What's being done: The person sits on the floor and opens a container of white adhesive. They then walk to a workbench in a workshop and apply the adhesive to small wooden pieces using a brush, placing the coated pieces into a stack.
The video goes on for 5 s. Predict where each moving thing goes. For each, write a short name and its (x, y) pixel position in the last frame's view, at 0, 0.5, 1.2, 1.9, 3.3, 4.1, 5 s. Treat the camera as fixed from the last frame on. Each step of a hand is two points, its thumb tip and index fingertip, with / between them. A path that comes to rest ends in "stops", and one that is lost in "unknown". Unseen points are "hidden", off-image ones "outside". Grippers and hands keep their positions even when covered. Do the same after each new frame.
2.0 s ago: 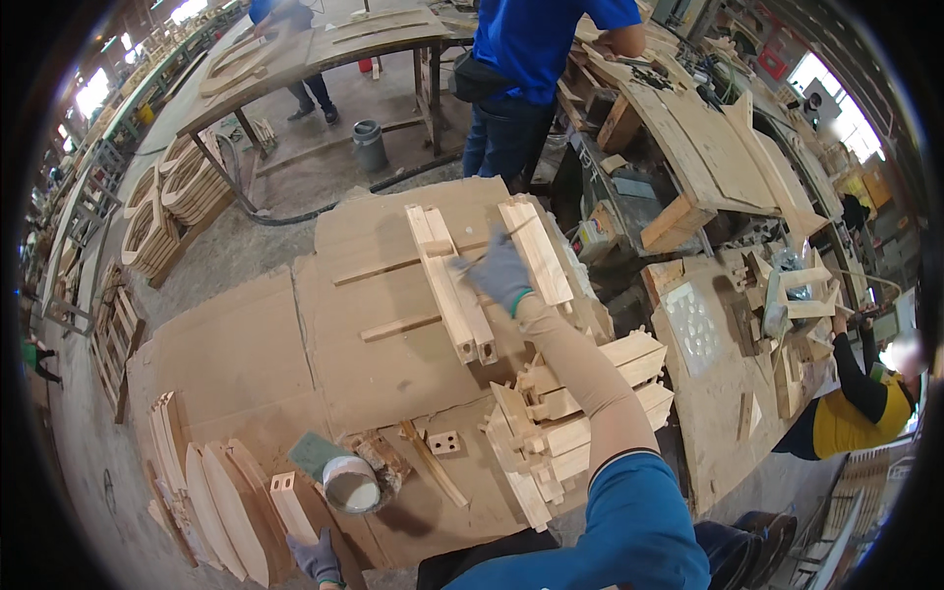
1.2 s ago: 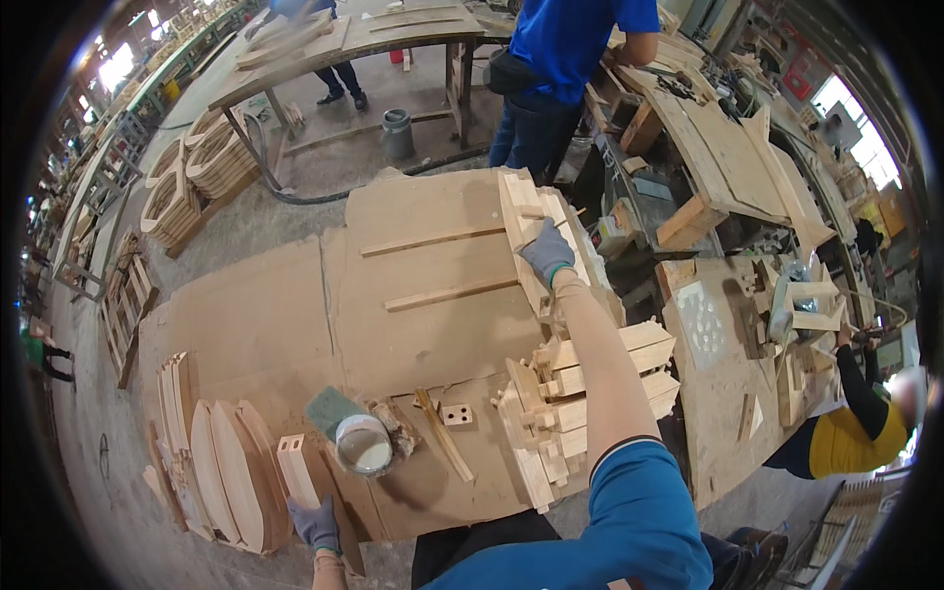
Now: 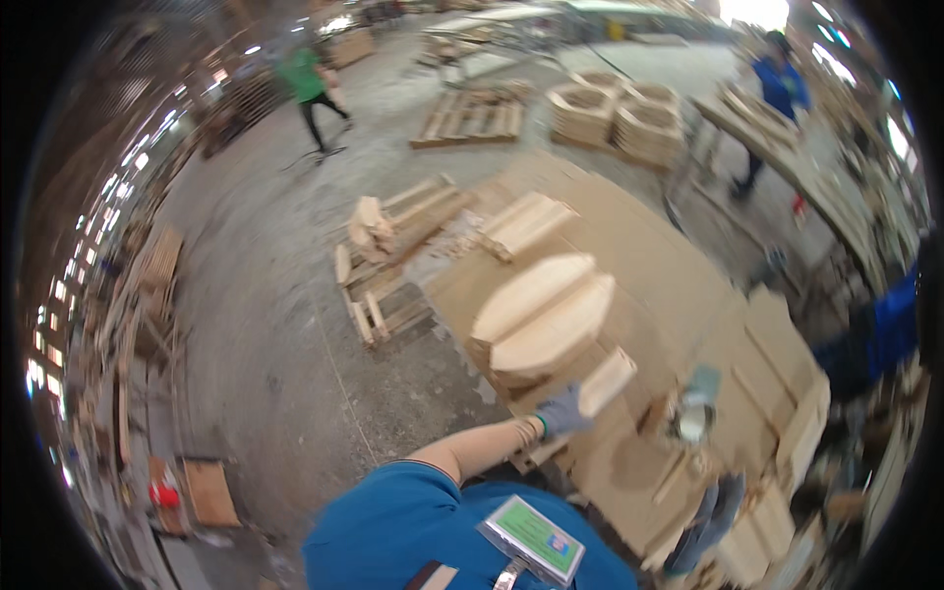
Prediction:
tapered wooden pieces with drilled holes: (597, 389) (550, 393) (586, 402) (582, 406) (615, 423) (624, 396) (633, 425)
thin glue brush: hidden hidden hidden hidden (718, 464) hidden (795, 535)
left hand: (591, 422)/(576, 387) (571, 404)/(561, 378) (594, 426)/(602, 380) (588, 455)/(582, 401) (576, 434)/(587, 429) (580, 424)/(593, 386) (606, 457)/(633, 434)
right hand: (713, 492)/(737, 476) (675, 434)/(695, 410) (682, 460)/(703, 438) (733, 517)/(742, 492) (711, 434)/(714, 440) (706, 501)/(707, 500) (822, 513)/(834, 502)

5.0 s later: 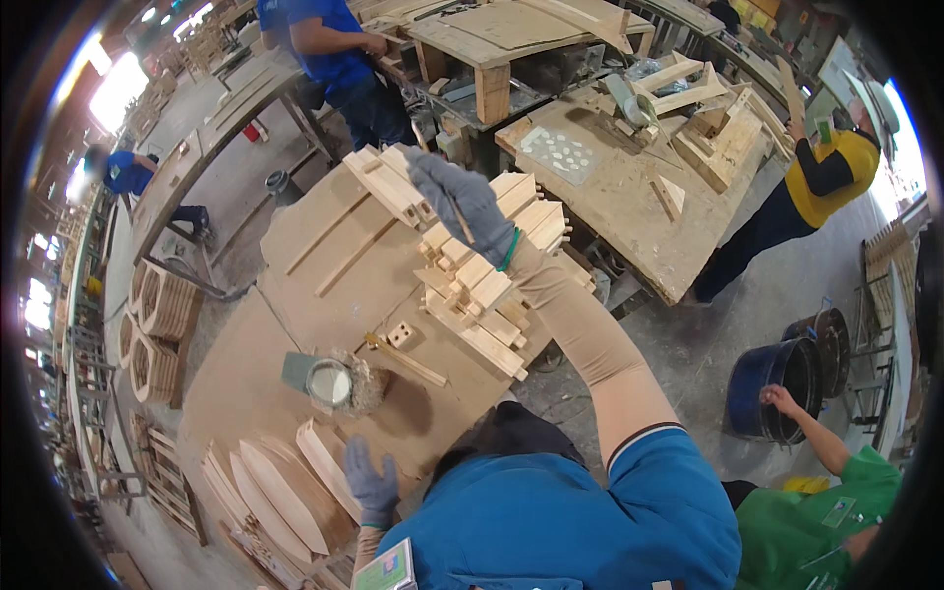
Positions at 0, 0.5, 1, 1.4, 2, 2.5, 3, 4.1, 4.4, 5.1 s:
tapered wooden pieces with drilled holes: (330, 466) (307, 463) stops
thin glue brush: (462, 221) (610, 342) (580, 308) (422, 340) (288, 447) (283, 473) (300, 448) (398, 365) (346, 393) (326, 473)
bunch of wooden blocks with dowels: (494, 206) (509, 244) (486, 270) (352, 330) (324, 449) (329, 459) (323, 430) (338, 502) (338, 473) (339, 454)
left hand: (390, 457)/(363, 435) (516, 288)/(498, 239) (483, 261)/(497, 258) (315, 365)/(330, 338) (327, 512)/(307, 467) (344, 524)/(304, 467) (348, 473)/(281, 481) (368, 530)/(312, 525) (363, 515)/(310, 506) (356, 508)/(299, 501)
right hand: (431, 186)/(423, 165) (597, 344)/(600, 325) (559, 305)/(570, 273) (398, 390)/(387, 333) (270, 477)/(252, 435) (257, 502)/(243, 468) (283, 486)/(270, 438) (369, 375)/(369, 376) (346, 388)/(349, 392) (336, 478)/(333, 470)

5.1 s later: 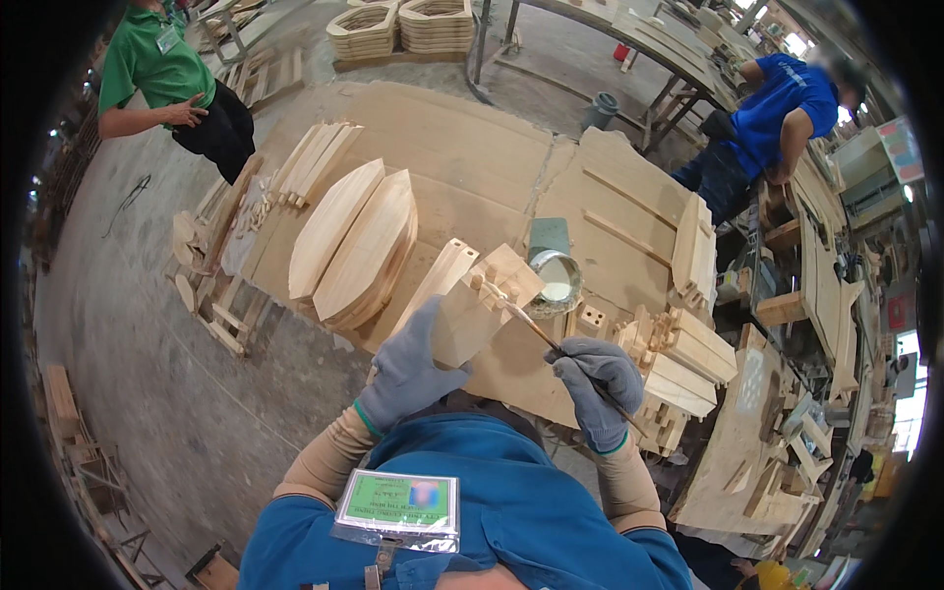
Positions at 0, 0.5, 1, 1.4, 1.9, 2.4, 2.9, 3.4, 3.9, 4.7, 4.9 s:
thin glue brush: (563, 354) (600, 341) (605, 361) (639, 342) (591, 289) (594, 345) (614, 295) (614, 301) (595, 295) (619, 327) (615, 334)
bunch of wooden blocks with dowels: (481, 307) (501, 320) (500, 311) (503, 313) (523, 280) (543, 259) (559, 284) (430, 309) (422, 321) (430, 305) (424, 310)
left hand: (467, 367)/(437, 295) (479, 384)/(455, 306) (485, 371)/(457, 295) (484, 371)/(465, 296) (506, 309)/(534, 307) (543, 223)/(539, 185) (559, 332)/(530, 254) (425, 342)/(415, 269) (418, 342)/(431, 282) (446, 323)/(496, 288) (444, 326)/(491, 291)
right hand: (563, 367)/(581, 366) (578, 346)/(592, 351) (598, 359)/(608, 362) (643, 349)/(643, 354) (624, 311)/(586, 280) (557, 351)/(555, 290) (547, 304)/(577, 253) (613, 294)/(606, 290) (606, 296)/(603, 295) (636, 314)/(631, 324) (623, 332)/(631, 337)

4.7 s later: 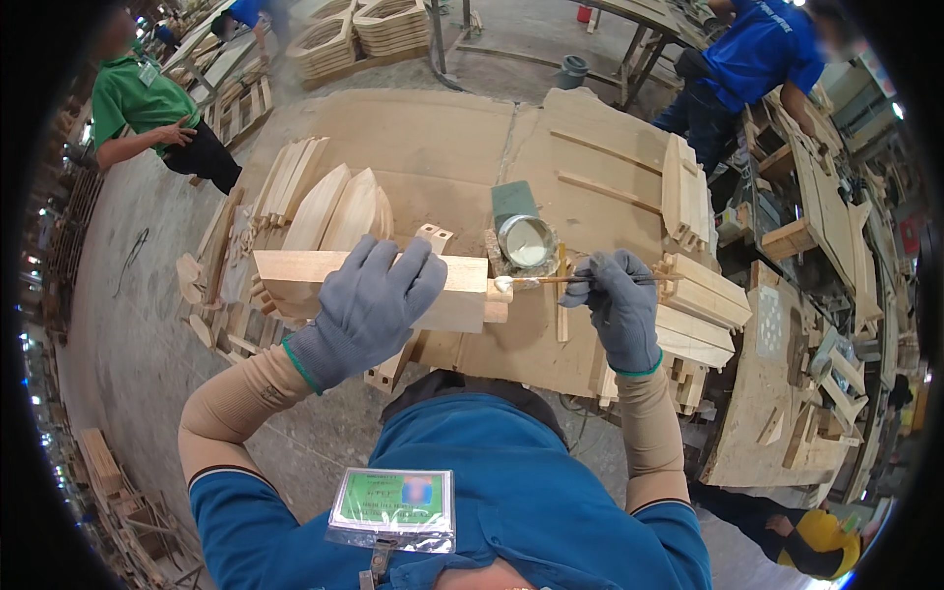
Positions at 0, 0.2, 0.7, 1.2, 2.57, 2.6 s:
thin glue brush: (583, 279) (578, 287) (591, 310) (597, 322) (573, 343) (575, 342)
bunch of wooden blocks with dowels: (376, 289) (370, 295) (371, 294) (391, 348) (411, 312) (412, 311)
left hand: (401, 305)/(432, 259) (399, 308)/(426, 263) (398, 312)/(423, 262) (392, 383)/(420, 316) (383, 336)/(468, 289) (385, 334)/(469, 287)
right hand: (599, 261)/(596, 273) (587, 283)/(597, 287) (589, 308)/(600, 312) (607, 321)/(622, 313) (550, 342)/(571, 343) (552, 343)/(573, 341)

